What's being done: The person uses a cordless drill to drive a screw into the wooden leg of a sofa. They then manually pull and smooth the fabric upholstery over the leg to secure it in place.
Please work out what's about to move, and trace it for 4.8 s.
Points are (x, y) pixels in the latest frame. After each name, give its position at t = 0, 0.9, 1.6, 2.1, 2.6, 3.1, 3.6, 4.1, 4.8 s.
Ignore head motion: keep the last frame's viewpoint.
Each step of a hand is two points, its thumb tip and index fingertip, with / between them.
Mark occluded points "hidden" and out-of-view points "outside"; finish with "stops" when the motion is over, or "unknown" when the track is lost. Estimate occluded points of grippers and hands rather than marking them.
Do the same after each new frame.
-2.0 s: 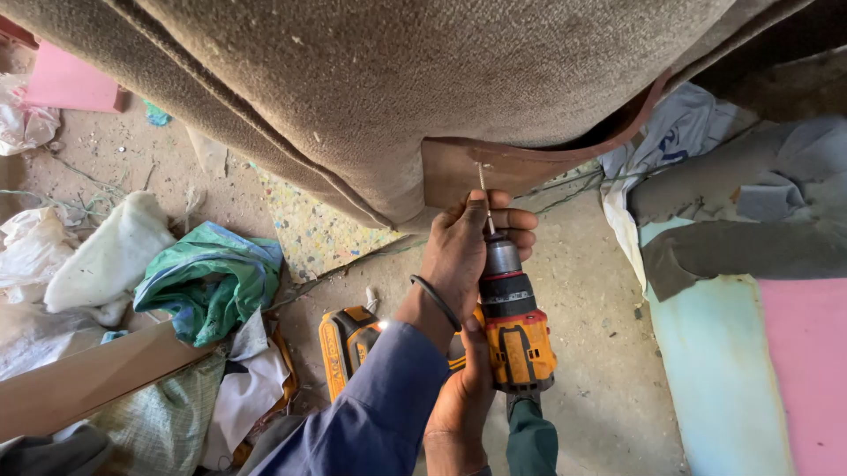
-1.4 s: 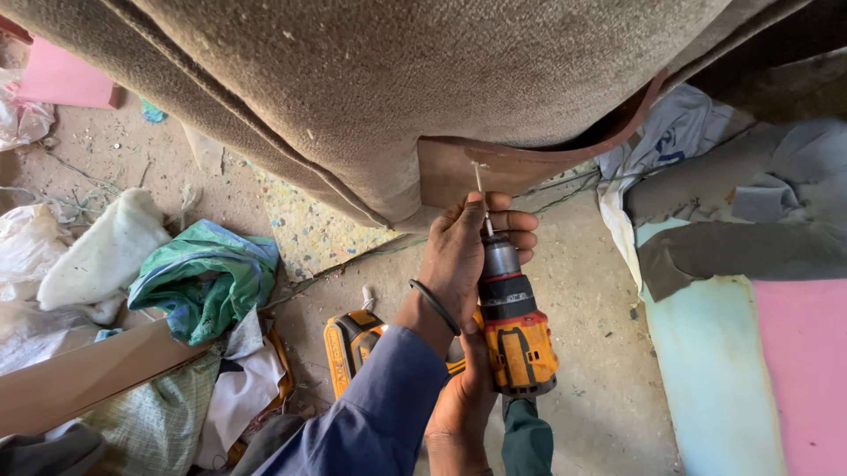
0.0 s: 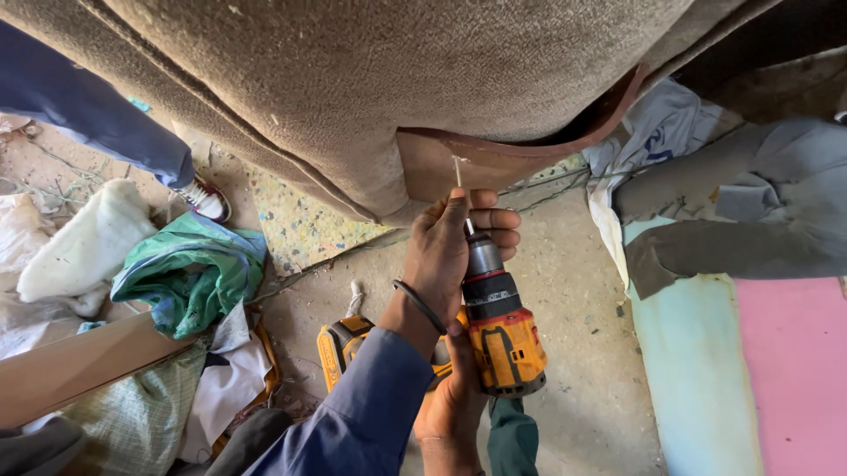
orange and black cordless drill: (500, 340) (491, 338) (499, 350) (705, 365) outside (813, 330) (829, 328) stops
curved brown wooden sofa leg panel: (503, 163) (503, 163) (503, 163) (503, 163) (503, 163) (503, 163) (503, 163) (491, 176) (498, 170)
left hand: (460, 187)/(494, 201) (459, 178)/(482, 192) (458, 185)/(489, 206) (456, 187)/(460, 190) (563, 227)/(554, 243) (758, 243)/(739, 263) (716, 231)/(705, 247) (472, 203)/(434, 192) (469, 191)/(460, 215)
right hand: (451, 327)/(477, 302) (448, 320)/(460, 288) (452, 337)/(460, 319) unknown

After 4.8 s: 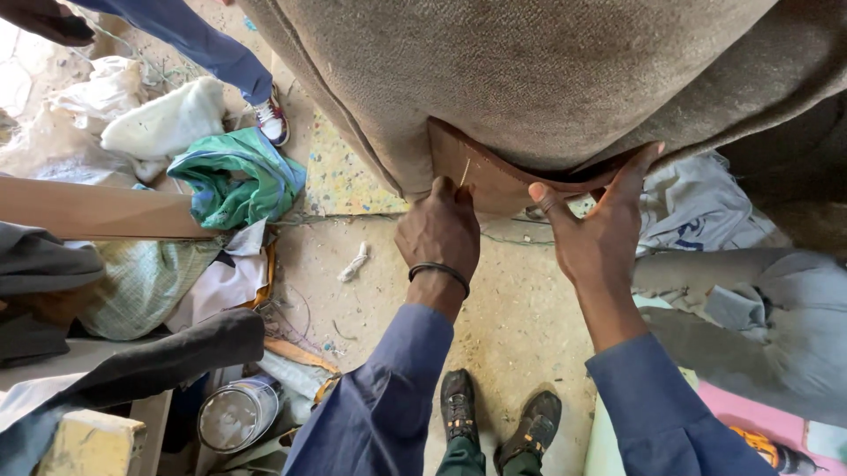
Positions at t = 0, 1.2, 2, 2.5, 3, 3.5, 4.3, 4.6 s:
left hand: (467, 187)/(454, 203) (465, 195)/(454, 199) (474, 198)/(451, 202) (475, 190)/(466, 205) (471, 199)/(454, 203) (470, 185)/(482, 216) (464, 181)/(478, 198) (472, 200)/(449, 199)
right hand: (540, 181)/(659, 139) (540, 188)/(667, 144) (556, 196)/(655, 155) (546, 187)/(647, 149) (540, 195)/(647, 148) stops

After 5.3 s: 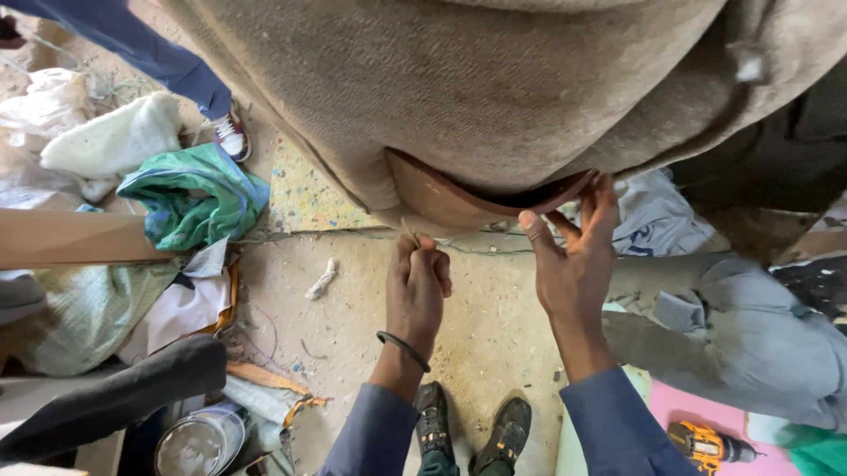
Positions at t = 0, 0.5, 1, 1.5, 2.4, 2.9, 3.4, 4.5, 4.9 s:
curved brown wooden sofa leg panel: (470, 210) (477, 208) (460, 207) (474, 197) (503, 197) (494, 196) (500, 190) (521, 203) (489, 189)
long brass screw: (408, 230) (378, 181) (360, 166) (399, 176) (479, 196) (479, 187) stops
left hand: (427, 247)/(434, 247) (407, 164)/(392, 189) (393, 153)/(366, 168) (384, 157)/(374, 167) (529, 188)/(501, 210) (527, 192)/(503, 205) (513, 192)/(499, 198) (499, 183)/(493, 190) (495, 183)/(486, 186)
right hand: (528, 210)/(610, 170) (531, 201)/(595, 168) (508, 200)/(595, 171) (509, 191)/(579, 155) (545, 190)/(577, 146) (548, 182)/(553, 173) (547, 179)/(554, 177) (584, 190)/(586, 178) (524, 173)/(523, 177)

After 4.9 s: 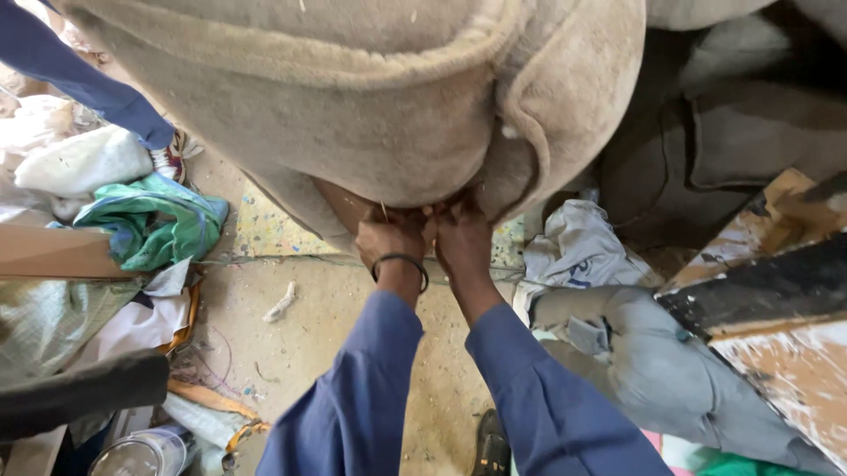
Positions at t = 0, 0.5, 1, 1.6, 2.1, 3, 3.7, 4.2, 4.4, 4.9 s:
right hand: (438, 207)/(440, 210) (445, 212)/(445, 216) (443, 218)/(461, 217) (451, 210)/(450, 203) (485, 274)/(481, 263) (465, 231)/(478, 219) (457, 201)/(455, 218) (466, 196)/(463, 215) (465, 198)/(465, 216) (468, 196)/(468, 209)

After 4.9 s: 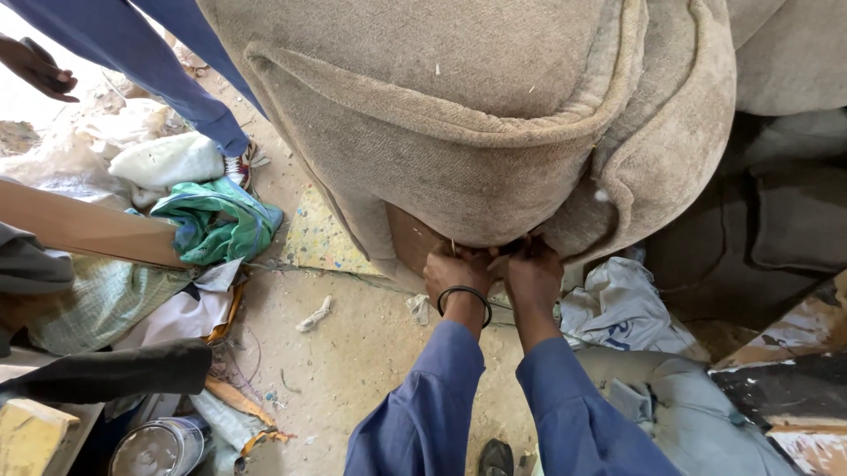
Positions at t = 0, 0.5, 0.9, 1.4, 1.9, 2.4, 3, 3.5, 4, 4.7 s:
curved brown wooden sofa leg panel: (454, 249) (449, 246) (451, 268) (447, 274) (447, 274) (447, 274) (447, 274) (447, 274) (447, 274) (452, 261)
long brass screw: (453, 247) (453, 245) (444, 264) (403, 243) (353, 216) (336, 252) hidden hidden (533, 372) hidden
left hand: (475, 257)/(466, 262) (481, 259)/(468, 262) (488, 270)/(466, 281) (396, 273)/(419, 290) (385, 208)/(390, 215) (352, 243)/(363, 255) (432, 391)/(426, 352) (474, 462)/(467, 445) (512, 355)/(512, 347) (515, 290)/(500, 278)
right hand: (525, 244)/(523, 256) (525, 254)/(525, 261) (523, 258)/(519, 259) (509, 286)/(541, 275) (381, 246)/(422, 235) (376, 265)/(414, 239) (429, 391)/(410, 383) outside/(501, 463) (534, 379)/(529, 367) (555, 286)/(556, 280)

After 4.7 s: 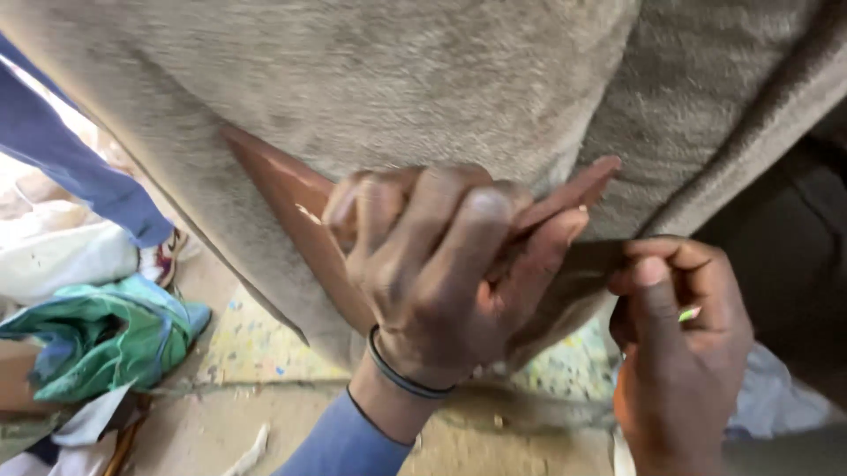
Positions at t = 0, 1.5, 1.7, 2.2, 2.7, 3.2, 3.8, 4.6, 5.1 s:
curved brown wooden sofa leg panel: (410, 271) (410, 236) (414, 248) (412, 257) (418, 284) (395, 259) (423, 258) (433, 245) (437, 262)
long brass screw: hidden hidden hidden hidden hidden hidden hidden (570, 194) (552, 208)
left hand: (580, 213)/(518, 213) (601, 35)/outside (584, 51)/outside (514, 39)/outside outside (482, 216)/(367, 147) (505, 211)/(364, 136) (529, 237)/(327, 176) (550, 214)/(304, 143)
right hand: (654, 259)/(644, 257) (566, 217)/(569, 202) (600, 192)/(591, 209) outside outside (685, 8)/outside (574, 223)/(584, 233) (554, 207)/(568, 221) (562, 227)/(545, 241)

